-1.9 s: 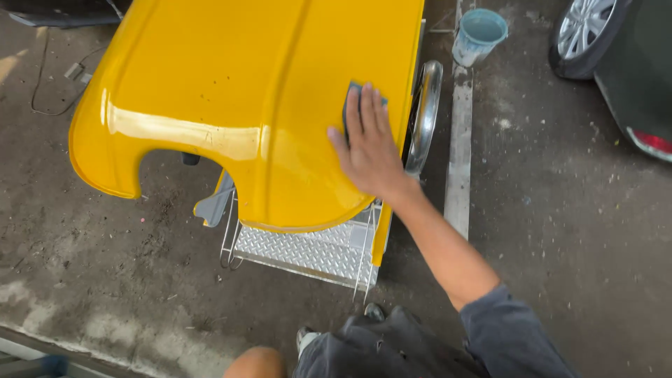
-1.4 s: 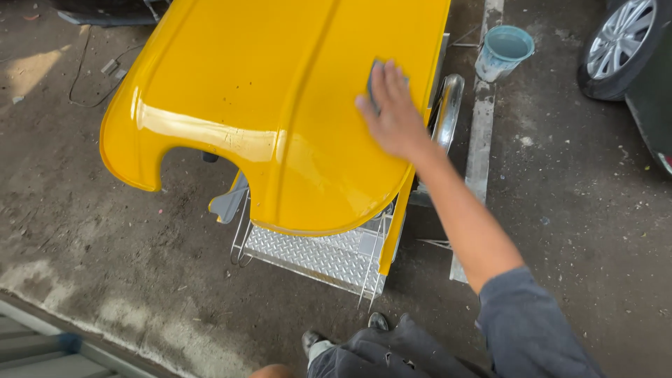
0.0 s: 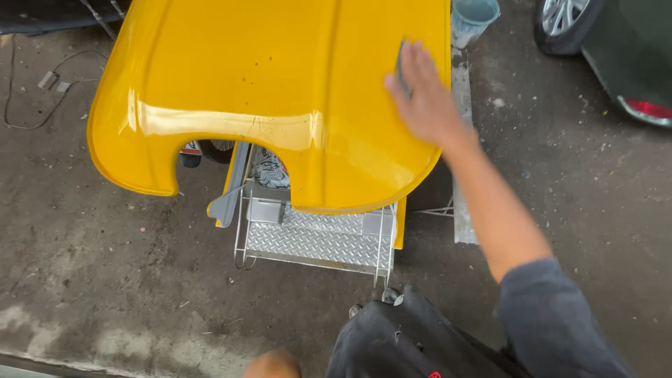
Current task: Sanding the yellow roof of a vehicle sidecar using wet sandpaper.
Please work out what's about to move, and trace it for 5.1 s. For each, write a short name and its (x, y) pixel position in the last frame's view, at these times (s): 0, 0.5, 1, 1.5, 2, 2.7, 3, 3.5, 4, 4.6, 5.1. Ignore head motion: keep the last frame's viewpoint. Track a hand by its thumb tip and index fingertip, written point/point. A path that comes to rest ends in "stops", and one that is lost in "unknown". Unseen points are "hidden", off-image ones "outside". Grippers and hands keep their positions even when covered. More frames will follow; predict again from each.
blue-gray folded sandpaper: (411, 69) (455, 38) (441, 63) outside outside (435, 32) (546, 140) (648, 240) (656, 159) (663, 43) (627, 30)
left hand: (190, 244)/(320, 178) (296, 95)/(374, 67) (397, 53)/(364, 30) (396, 56)/(366, 33) (399, 50)/(369, 23) (393, 67)/(370, 42) (389, 81)/(371, 62) (393, 82)/(380, 57) (529, 108)/(490, 78) outside outside
right hand: (389, 92)/(407, 54) (434, 54)/(453, 23) (426, 70)/(434, 29) (442, 14)/outside (444, 10)/outside (428, 59)/(429, 15) (521, 78)/(520, 47) (647, 241)/(645, 231) (668, 154)/(661, 152) outside/(658, 40) (640, 20)/(629, 25)

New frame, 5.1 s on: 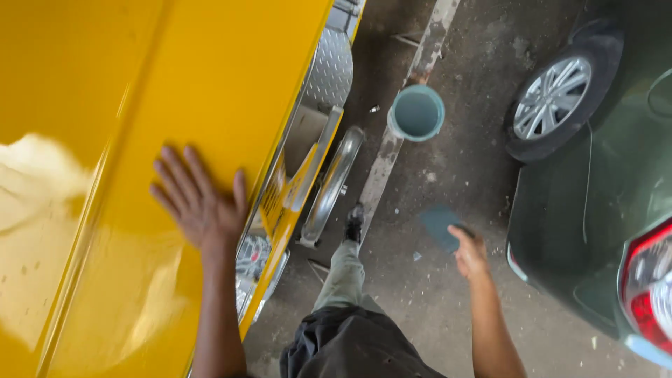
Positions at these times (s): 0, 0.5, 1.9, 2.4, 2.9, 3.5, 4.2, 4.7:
blue-gray folded sandpaper: (445, 228) (459, 137) outside outside outside outside outside outside
left hand: (240, 172)/(185, 149) outside outside (138, 34)/(45, 75) outside/(14, 42) outside (15, 63)/outside (28, 50)/outside
right hand: (455, 229)/(455, 223) (457, 148)/(454, 136) outside outside outside outside outside outside

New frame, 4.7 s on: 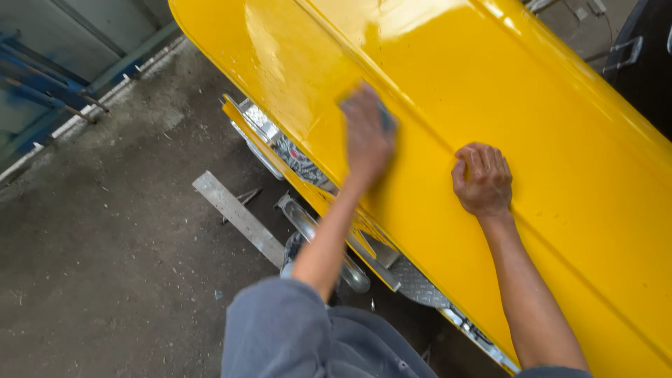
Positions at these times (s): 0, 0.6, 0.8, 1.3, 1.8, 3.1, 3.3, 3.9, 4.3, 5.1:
blue-gray folded sandpaper: (369, 113) (361, 134) (326, 103) (339, 130) (396, 132) (409, 154) (328, 81) (377, 137) (290, 77) (331, 80)
left hand: (405, 139)/(384, 105) (381, 138)/(361, 106) (357, 115)/(330, 87) (353, 129)/(326, 103) (412, 138)/(394, 100) (429, 163)/(415, 127) (370, 96)/(350, 68) (401, 146)/(375, 115) (335, 91)/(300, 67) (371, 99)/(353, 69)
right hand: (463, 161)/(462, 156) (464, 163)/(466, 159) (463, 160)/(466, 158) (464, 155)/(468, 154) (471, 159)/(474, 157) (472, 161)/(477, 158) (474, 162)/(477, 160) (466, 147)/(472, 152) (464, 149)/(470, 154) (468, 157)/(473, 158)

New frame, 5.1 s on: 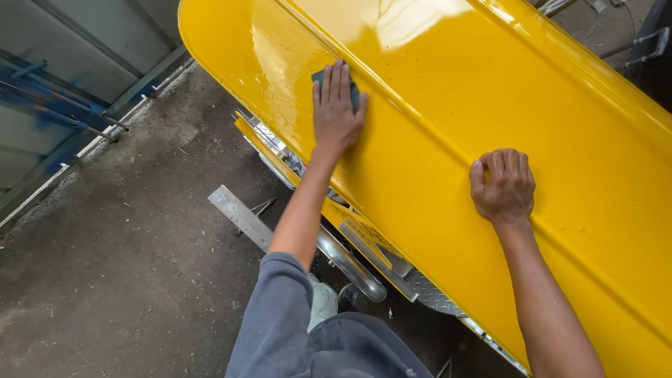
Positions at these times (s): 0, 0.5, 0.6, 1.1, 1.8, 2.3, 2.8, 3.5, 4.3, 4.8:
blue-gray folded sandpaper: (336, 89) (441, 154) (439, 157) (399, 111) (359, 66) (322, 33) (359, 71) (389, 123) (575, 307) (514, 279)
left hand: (377, 107)/(357, 78) (442, 177)/(447, 152) (436, 182)/(439, 153) (328, 76)/(319, 49) (310, 80)/(305, 56) (318, 82)/(307, 58) (320, 88)/(308, 59) (320, 91)/(307, 62) (423, 194)/(419, 153) (356, 140)/(355, 101)
right hand: (479, 163)/(485, 165) (444, 172)/(452, 148) (446, 172)/(442, 151) (388, 141)/(396, 108) (359, 102)/(358, 74) (320, 71)/(323, 40) (356, 108)/(364, 77) (381, 162)/(393, 127) (527, 288)/(558, 285) (482, 270)/(512, 274)

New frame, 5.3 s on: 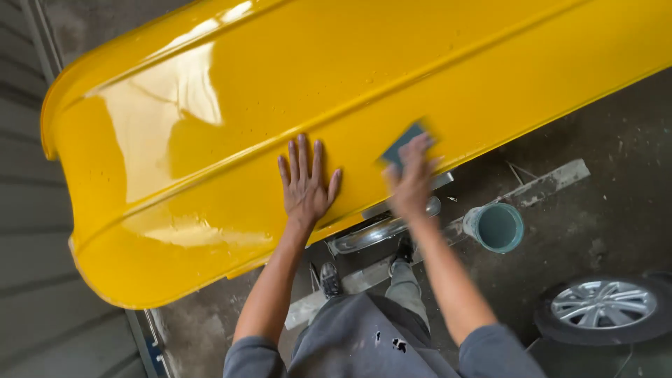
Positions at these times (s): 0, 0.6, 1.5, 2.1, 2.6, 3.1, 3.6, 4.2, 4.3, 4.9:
blue-gray folded sandpaper: (408, 147) (417, 112) (415, 138) (461, 107) (450, 120) (430, 125) (384, 156) (432, 137) (454, 125) (382, 163)
left hand: (339, 171)/(317, 140) (336, 174)/(316, 143) (331, 177)/(311, 146) (325, 177)/(303, 149) (323, 175)/(301, 147) (324, 177)/(301, 150) (324, 172)/(301, 144) stops
right hand: (407, 156)/(437, 130) (395, 132)/(415, 103) (395, 159)/(422, 130) (434, 123)/(470, 106) (423, 132)/(460, 117) (407, 130)/(448, 117) (371, 159)/(416, 145) (410, 141)/(453, 131) (421, 131)/(463, 126) (381, 166)/(419, 148)

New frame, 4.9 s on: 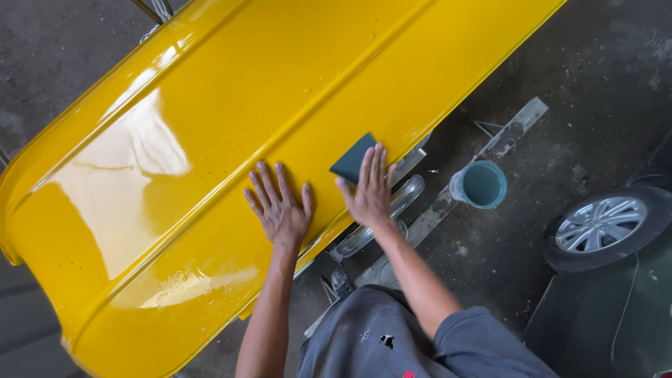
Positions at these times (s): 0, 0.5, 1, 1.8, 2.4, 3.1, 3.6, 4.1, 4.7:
blue-gray folded sandpaper: (357, 161) (362, 146) (379, 118) (357, 153) (401, 101) (370, 150) (346, 148) (354, 112) (348, 94)
right hand: (357, 163)/(388, 134) (358, 154)/(389, 120) (364, 137)/(394, 103) (351, 157)/(385, 127) (377, 118)/(416, 94) (357, 159)/(395, 133) (338, 165)/(364, 126) (340, 135)/(363, 96) (329, 121)/(357, 83)

